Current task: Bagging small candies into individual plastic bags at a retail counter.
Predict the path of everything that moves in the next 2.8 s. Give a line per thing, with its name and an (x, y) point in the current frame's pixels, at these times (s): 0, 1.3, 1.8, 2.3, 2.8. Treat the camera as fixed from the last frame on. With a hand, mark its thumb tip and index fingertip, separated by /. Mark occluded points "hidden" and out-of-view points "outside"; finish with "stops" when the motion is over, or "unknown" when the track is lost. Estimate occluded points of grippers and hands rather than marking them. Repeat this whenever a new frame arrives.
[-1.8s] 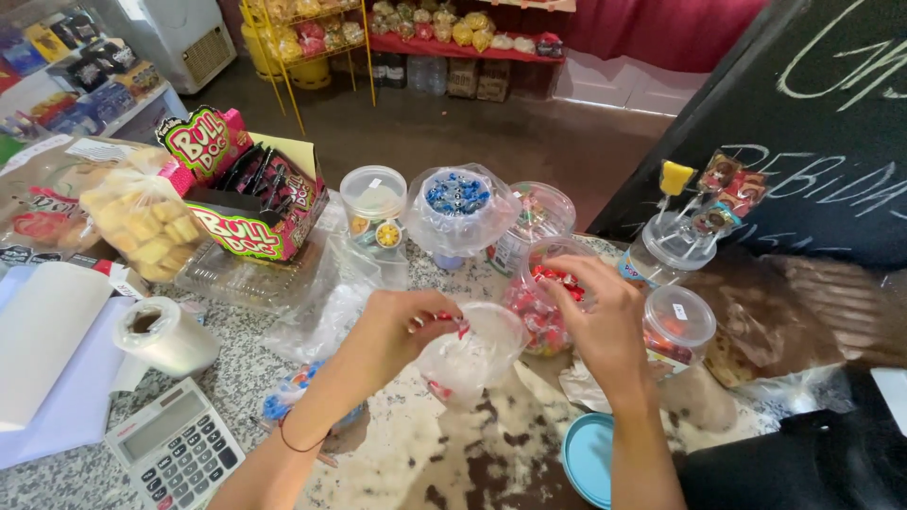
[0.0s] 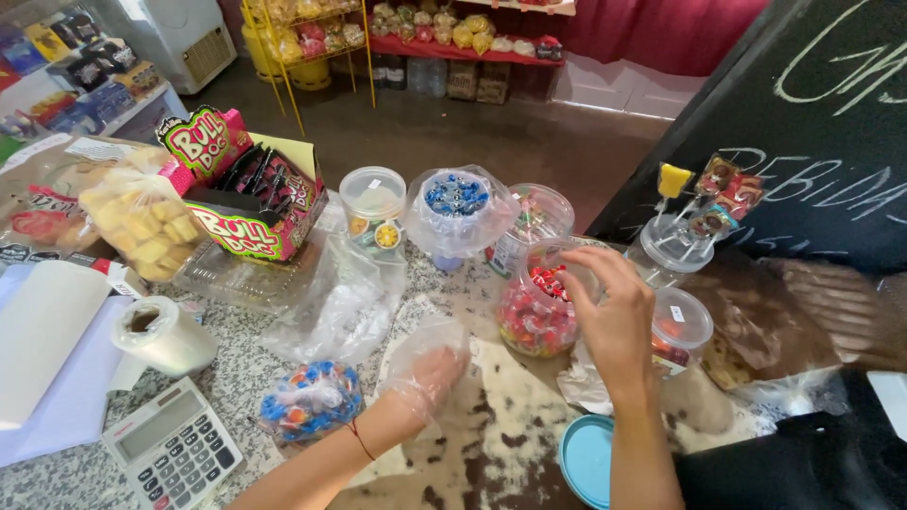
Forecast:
small clear plastic bag: (425, 366) (450, 363) (457, 347) (495, 344) (468, 306)
red wrapped candy: hidden (445, 363) (468, 320) (570, 265) hidden
left hand: (444, 381)/(450, 369) (429, 362)/(429, 375) (461, 325)/(465, 320) (483, 354)/(483, 354) (449, 308)/(453, 262)
right hand: (559, 277)/(561, 255) (480, 358)/(481, 359) (463, 336)/(454, 299) (561, 273)/(562, 254) (459, 354)/(469, 287)

